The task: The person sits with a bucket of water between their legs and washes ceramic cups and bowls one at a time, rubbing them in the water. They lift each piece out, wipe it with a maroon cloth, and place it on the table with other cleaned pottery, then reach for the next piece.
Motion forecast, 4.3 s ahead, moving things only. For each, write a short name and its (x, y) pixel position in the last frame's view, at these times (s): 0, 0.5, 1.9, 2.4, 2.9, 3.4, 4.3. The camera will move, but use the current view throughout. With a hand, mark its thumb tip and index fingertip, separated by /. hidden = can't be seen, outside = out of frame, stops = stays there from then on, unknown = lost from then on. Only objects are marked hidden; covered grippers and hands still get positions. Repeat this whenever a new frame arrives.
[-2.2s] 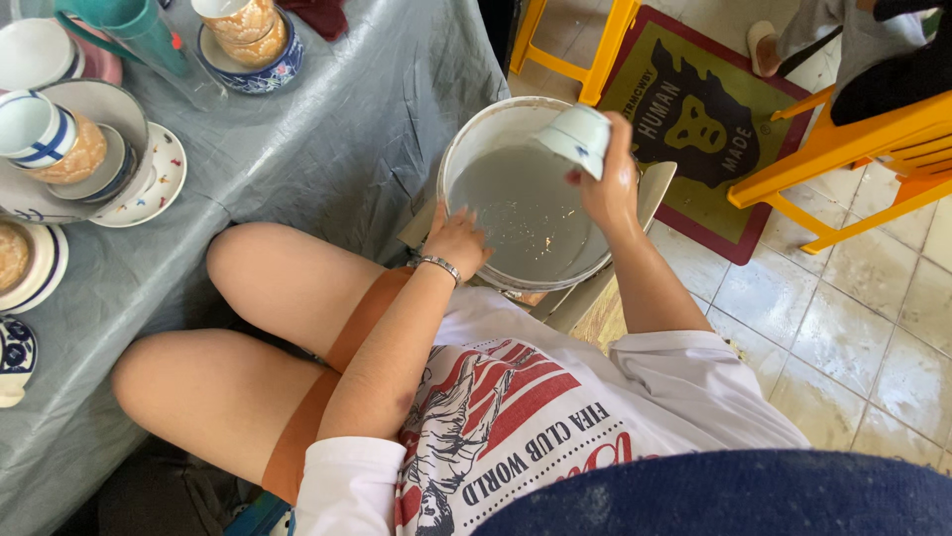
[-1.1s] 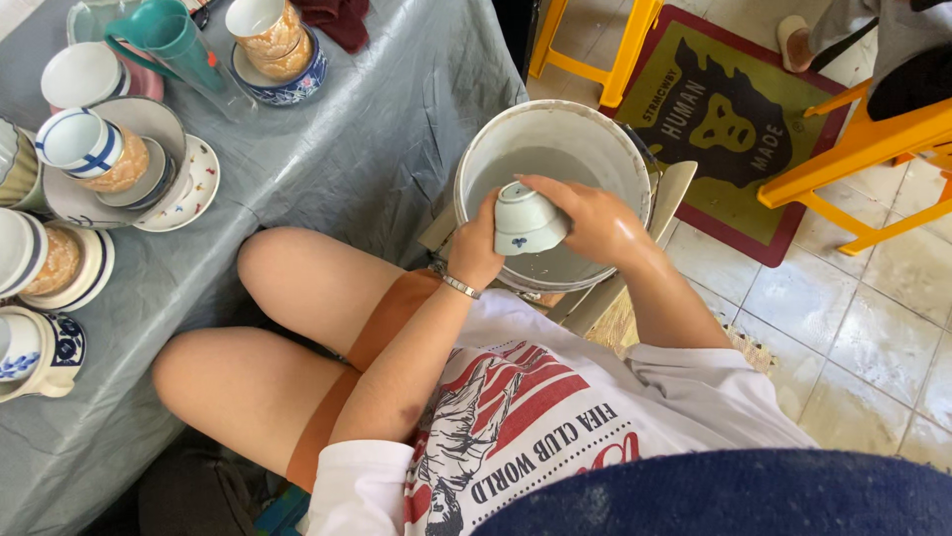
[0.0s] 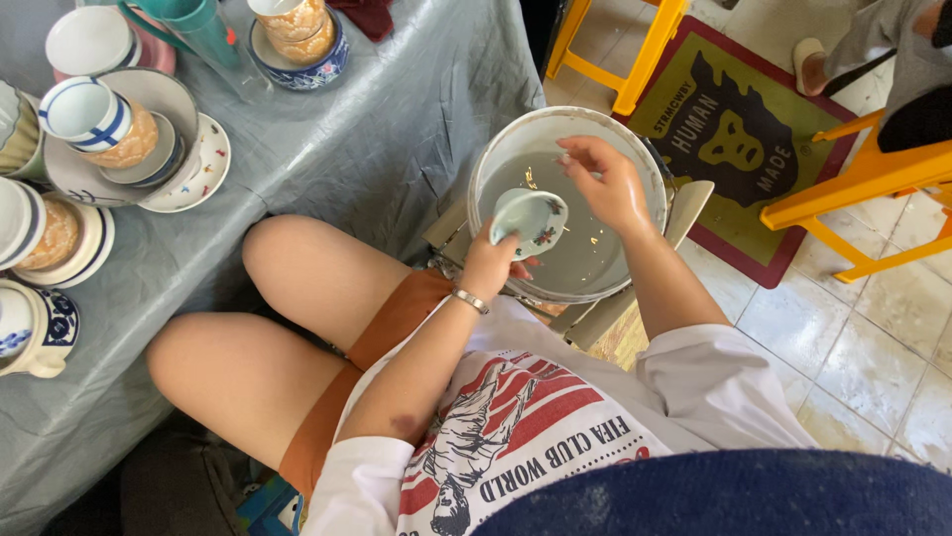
pale blue floral bowl: (528, 222) (439, 224) (511, 206) (467, 191) (457, 185) (423, 203) hidden
maroon cloth: (364, 15) (364, 15) (442, 180) (434, 219) (437, 224) (543, 197) (434, 218)
left hand: (515, 235)/(517, 220) (439, 224)/(463, 228) (471, 214)/(472, 191) (434, 222)/(431, 200) (432, 227)/(427, 204) (422, 231)/(412, 220) (478, 201)/(470, 179)
right hand: (571, 166)/(564, 146) (384, 25)/(380, 5) (434, 227)/(414, 182) (451, 235)/(475, 206) (475, 211)/(478, 215) (547, 188)/(524, 198) (469, 262)/(461, 211)

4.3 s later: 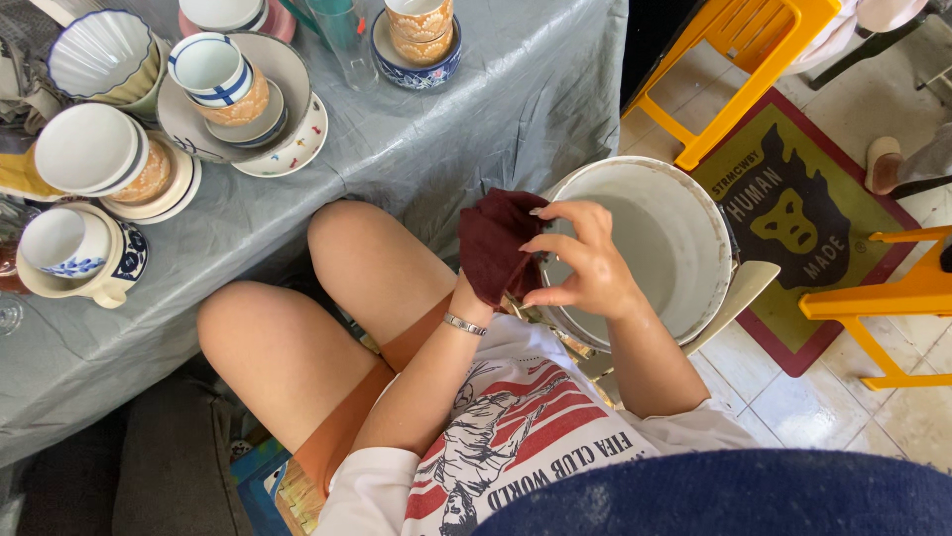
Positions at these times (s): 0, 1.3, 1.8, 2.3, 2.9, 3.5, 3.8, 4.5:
pale blue floral bowl: hidden (496, 230) hidden hidden hidden hidden (376, 282) (366, 272)
maroon cloth: (498, 241) (673, 278) (537, 278) (512, 268) (378, 295) (308, 283) (352, 273) (342, 251)
left hand: (547, 236)/(544, 212) (479, 228)/(483, 228) (542, 258)/(557, 233) (519, 269)/(527, 238) (333, 292)/(327, 229) (289, 312)/(288, 257) (334, 307)/(299, 256) (315, 292)/(303, 260)
right hand: (523, 294)/(531, 244) (750, 284)/(696, 241) (521, 217)/(520, 172) (536, 243)/(520, 211) (385, 270)/(347, 246) (333, 347)/(299, 294) (381, 251)/(353, 248) (381, 297)/(363, 244)

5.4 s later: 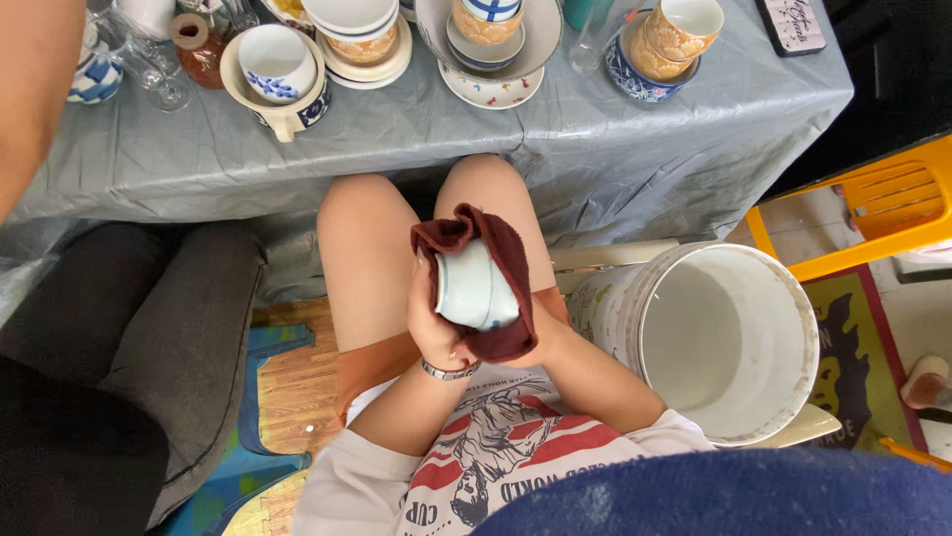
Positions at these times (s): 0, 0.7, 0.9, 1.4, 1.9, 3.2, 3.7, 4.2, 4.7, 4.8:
pale blue floral bowl: (476, 287) (493, 292) (493, 276) (513, 258) (491, 284) (564, 192) outside outside outside outside
maroon cloth: (495, 275) (498, 253) (473, 255) (483, 248) (551, 248) (464, 260) (456, 256) (458, 258) (458, 252) (457, 244)
left hand: (429, 270)/(455, 239) (465, 241)/(474, 235) (454, 235)/(461, 227) (458, 236)/(468, 207) (448, 259)/(465, 254) (420, 244)/(448, 223) (411, 253)/(434, 229) (416, 247)/(440, 237) (416, 248)/(441, 227) (415, 247)/(437, 219)
right hand: (462, 353)/(469, 257) (530, 286)/(500, 253) (529, 239)/(493, 239) (553, 215)/(518, 218) (518, 237)/(512, 247) (626, 185)/(616, 182) outside (654, 24)/(678, 25) outside (621, 26)/outside

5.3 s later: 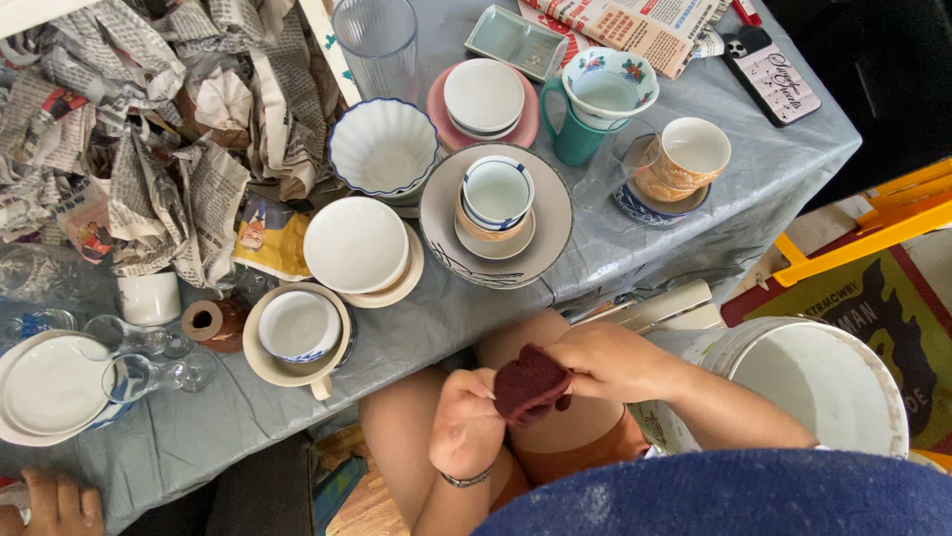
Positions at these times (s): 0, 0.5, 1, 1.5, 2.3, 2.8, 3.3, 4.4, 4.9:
maroon cloth: (531, 384) (798, 231) (731, 140) stops
left hand: (464, 429)/(488, 393) (454, 384)/(464, 370) (448, 363)/(456, 343) (447, 363)/(451, 340) (360, 362)/(312, 367) (358, 386)/(312, 397) (499, 373)/(492, 363) (192, 316)/(102, 289) (193, 301)/(137, 268)
right hand: (559, 392)/(546, 372) (877, 257)/(884, 238) (763, 147)/(785, 114) (664, 273)/(654, 259) (579, 305)/(563, 290) (533, 347)/(518, 336) (523, 344)/(508, 334) (255, 304)/(207, 277) (258, 296)/(239, 263)

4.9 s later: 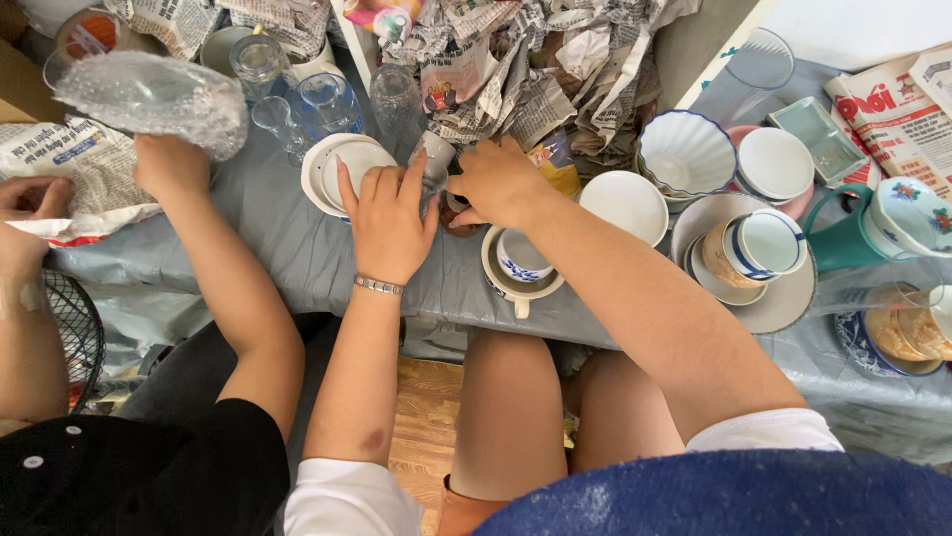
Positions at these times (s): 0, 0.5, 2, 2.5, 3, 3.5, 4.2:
small white cup: (434, 153) (433, 153) (413, 138) (570, 117) (851, 315) (851, 260) (851, 214)
small brown vase: (460, 213) (464, 202) (449, 176) (562, 197) (798, 386) outside hidden
clear stemmed glass: hidden hidden (483, 206) (561, 252) (775, 432) outside (882, 299)
clear stemmed glass: hidden (417, 209) (421, 255) (385, 252) (415, 342) (634, 291) (571, 301)
clear stemmed glass: hidden hidden (421, 280) (396, 275) (439, 374) (648, 331) (581, 342)
left hand: (430, 201)/(421, 154) (438, 211)/(427, 200) (403, 267)/(395, 270) (369, 277)/(364, 282) (409, 368)/(387, 370) (625, 338)/(610, 329) (559, 339)/(532, 326)
right hand: (462, 227)/(464, 193) (456, 201)/(472, 174) (436, 174)/(431, 153) (567, 181)/(567, 155) (841, 360)/(832, 331) outside (850, 270)/(848, 234)

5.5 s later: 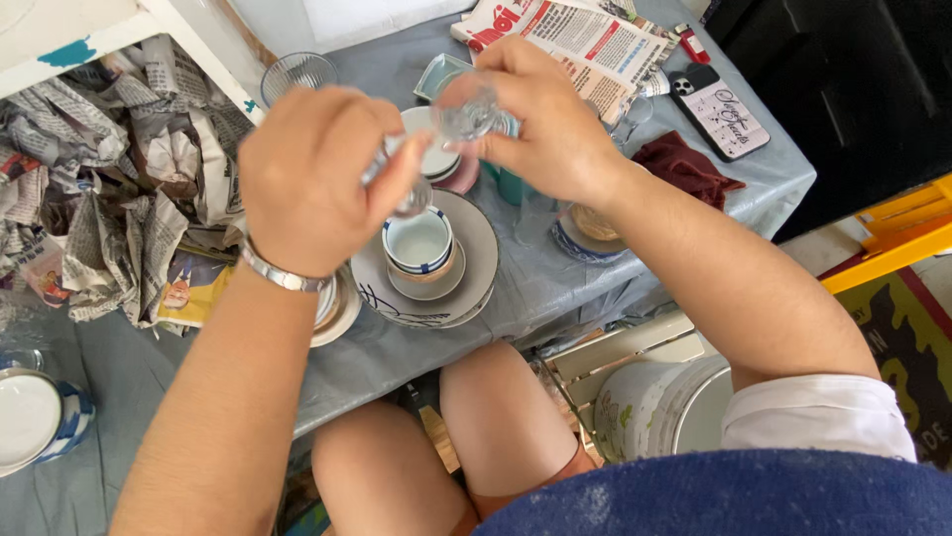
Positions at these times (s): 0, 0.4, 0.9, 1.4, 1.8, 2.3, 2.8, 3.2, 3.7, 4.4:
clear stemmed glass: (473, 113) (633, 48) (638, 129) (650, 129) (665, 129) stops
clear stemmed glass: (399, 176) (447, 83) (491, 49) (630, 113) (721, 102) (686, 123) (674, 123) (708, 95) (699, 107) (686, 123)
left hand: (405, 135)/(383, 124) (447, 29)/(432, 27) (480, 37)/outside (644, 122)/(641, 74) (498, 293)/(511, 266) (463, 468)/(468, 448) (508, 441)/(507, 429) (508, 425)/(507, 423) (498, 420)/(496, 420) (500, 416)/(498, 415)
right hand: (466, 152)/(460, 105) (628, 42)/(652, 31) (625, 161)/(646, 99) (613, 164)/(622, 113) (685, 133)/(710, 102) (688, 154)/(704, 117) (665, 145)/(675, 131) (664, 136)/(680, 133) (648, 142)/(643, 116) (551, 125)/(559, 124)

